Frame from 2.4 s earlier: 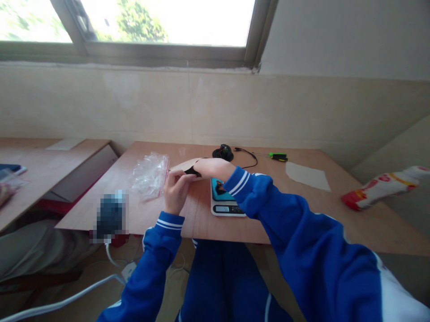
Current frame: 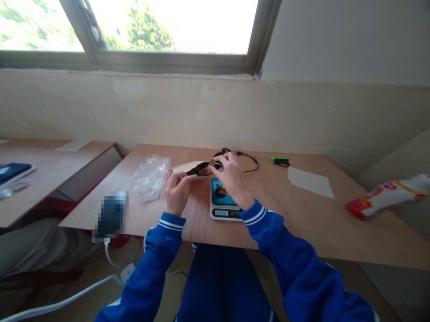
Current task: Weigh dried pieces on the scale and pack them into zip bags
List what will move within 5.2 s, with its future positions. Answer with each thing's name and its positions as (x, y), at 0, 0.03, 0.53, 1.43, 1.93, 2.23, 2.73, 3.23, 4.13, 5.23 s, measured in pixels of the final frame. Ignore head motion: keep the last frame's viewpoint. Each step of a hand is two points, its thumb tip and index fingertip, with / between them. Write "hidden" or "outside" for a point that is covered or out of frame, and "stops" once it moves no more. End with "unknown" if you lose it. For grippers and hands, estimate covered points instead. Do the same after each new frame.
brown paper pouch with red label: (191, 171) (192, 171) (196, 161) (194, 168) (188, 170) (188, 171) (185, 171) (188, 170) (188, 170) (192, 159)
dark dried peel pieces: (216, 165) (216, 166) (236, 194) stops
tan and brown dried peel pieces: hidden hidden hidden hidden hidden hidden hidden (200, 169) (203, 170) (219, 182)
left hand: (190, 179)/(196, 176) (190, 179)/(196, 176) (186, 157)/(186, 155) (186, 170)/(190, 168) (187, 178)/(193, 176) (189, 181)/(195, 178) (186, 178)/(188, 176) (184, 177)/(187, 175) (186, 176)/(190, 173) (178, 164)/(181, 148)
right hand: (211, 166)/(213, 162) (210, 165)/(211, 162) (241, 198)/(238, 201) (205, 157)/(194, 160) (192, 172)/(191, 170) unknown

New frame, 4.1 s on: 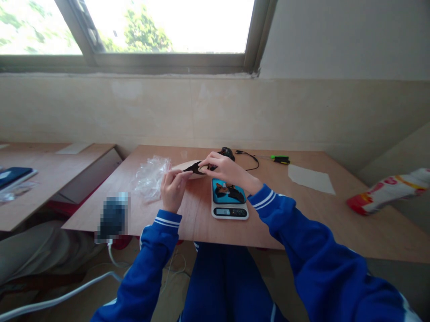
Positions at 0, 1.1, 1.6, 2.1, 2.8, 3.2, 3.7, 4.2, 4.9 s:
brown paper pouch with red label: (189, 170) (193, 158) stops
clear zip bag with red seal: hidden hidden hidden hidden hidden hidden (158, 183) (212, 198) (197, 207)
tan and brown dried peel pieces: (204, 169) (220, 181) stops
left hand: (187, 176)/(191, 172) (178, 164)/(181, 148) (180, 165)/(181, 147) (177, 159)/(179, 140) unknown
right hand: (203, 170)/(198, 168) (234, 176)/(234, 174) (241, 189)/(243, 183) (266, 202)/(262, 201) (268, 203)/(264, 202) (269, 203)/(264, 202) (270, 205)/(264, 203) (228, 209)/(222, 205) (231, 192)/(230, 179)

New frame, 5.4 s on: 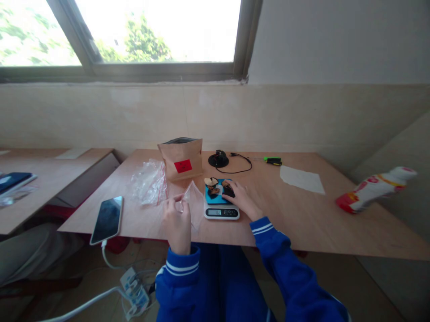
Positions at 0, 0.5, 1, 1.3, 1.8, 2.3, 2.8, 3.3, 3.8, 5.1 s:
clear zip bag with red seal: (192, 204) (195, 202) (199, 202) (200, 203) (193, 207) (193, 207) (194, 206) (196, 207) (193, 203) (221, 228)
dark dried peel pieces: (228, 191) (232, 186) (209, 202) (206, 207) (194, 212) (195, 211) (195, 212) hidden hidden (224, 226)
tan and brown dried peel pieces: (211, 182) (211, 182) (211, 182) (211, 182) (210, 184) (212, 183) (214, 177) (197, 195) (195, 199) (212, 229)
left hand: (183, 202)/(183, 196) (188, 201)/(188, 194) (191, 198)/(192, 192) (191, 198)/(192, 192) (180, 200)/(182, 195) (181, 201)/(182, 196) (181, 200)/(183, 195) (185, 197)/(186, 193) (179, 198)/(180, 193) (191, 208)/(196, 214)
right hand: (224, 193)/(224, 182) (227, 188)/(231, 181) (206, 191)/(205, 197) (203, 187)/(205, 184) (209, 193)/(207, 179) (211, 191)/(209, 184) (218, 179)/(215, 176) (198, 194)/(197, 193) (201, 217)/(212, 187) (247, 216)/(238, 214)

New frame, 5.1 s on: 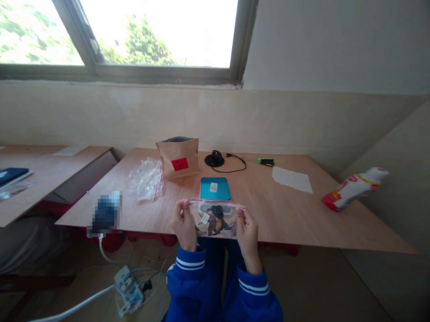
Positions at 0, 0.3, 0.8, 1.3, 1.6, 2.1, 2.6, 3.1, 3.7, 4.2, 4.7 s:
clear zip bag with red seal: (214, 220) (218, 219) (218, 218) (213, 219) (217, 219) (219, 220) (217, 220) (215, 223) (212, 221) (207, 220) (203, 220)
dark dried peel pieces: (216, 219) (224, 219) (225, 218) (220, 221) (225, 221) (224, 224) (224, 222) hidden hidden hidden hidden
left hand: (186, 201)/(191, 208) (192, 201)/(193, 211) (189, 202)/(192, 209) (182, 204)/(187, 213) (188, 204)/(193, 212) (203, 208)/(203, 210) (199, 209)/(199, 211) (209, 213)/(210, 212) (208, 208)/(209, 208) (200, 209)/(200, 210) (192, 204)/(190, 205)
right hand: (238, 209)/(229, 208) (243, 206)/(237, 207) (248, 207)/(238, 211) (236, 209)/(231, 212) (241, 210)/(237, 212) (234, 212)/(233, 211) (233, 211)/(232, 211) (223, 215)/(221, 215) (215, 207)/(212, 209) (207, 205)/(205, 207) (205, 203)/(203, 207)

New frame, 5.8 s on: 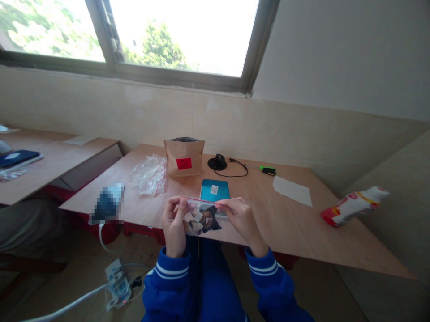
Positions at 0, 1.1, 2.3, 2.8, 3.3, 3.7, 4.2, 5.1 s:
brown paper pouch with red label: (184, 157) (184, 157) (178, 168) (180, 172) (179, 170) (186, 168) (190, 165) (190, 164)
clear zip bag with red seal: (205, 220) (255, 200) (254, 194) stops
dark dried peel pieces: (210, 220) (260, 200) hidden hidden hidden hidden hidden hidden
tan and brown dried peel pieces: (197, 222) (247, 200) hidden hidden hidden hidden hidden hidden
dark brown dried peel pieces: hidden hidden hidden hidden hidden (194, 160) (216, 178) (217, 181)
left hand: (185, 201)/(184, 203) (180, 204)/(184, 204) (182, 178)/(186, 180) (187, 185)/(191, 187) (187, 180)/(185, 175) (186, 171)/(182, 166) (186, 161)/(183, 160) (185, 159)/(183, 158)
right hand: (221, 205)/(217, 208) (266, 191)/(264, 192) (196, 170)/(189, 176) unknown

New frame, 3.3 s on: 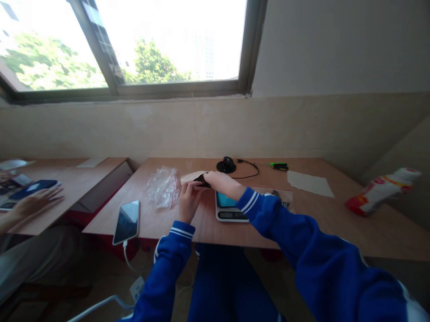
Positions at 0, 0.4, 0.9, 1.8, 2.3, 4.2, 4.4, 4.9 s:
brown paper pouch with red label: (194, 180) (200, 176) (204, 173) (204, 172) (203, 170) (196, 182) (196, 182) (200, 179)
dark brown dried peel pieces: hidden (214, 170) (235, 184) (232, 185) (234, 196) stops
left hand: (203, 189)/(201, 184) (201, 180)/(196, 176) (200, 170)/(196, 169) (198, 168)/(196, 168) (198, 167)/(195, 166) (204, 192)/(202, 187) (201, 190)/(197, 186) (199, 184)/(197, 179)
right hand: (208, 183)/(205, 181) (211, 175)/(203, 166) (235, 178)/(234, 169) (241, 176)/(233, 173) unknown

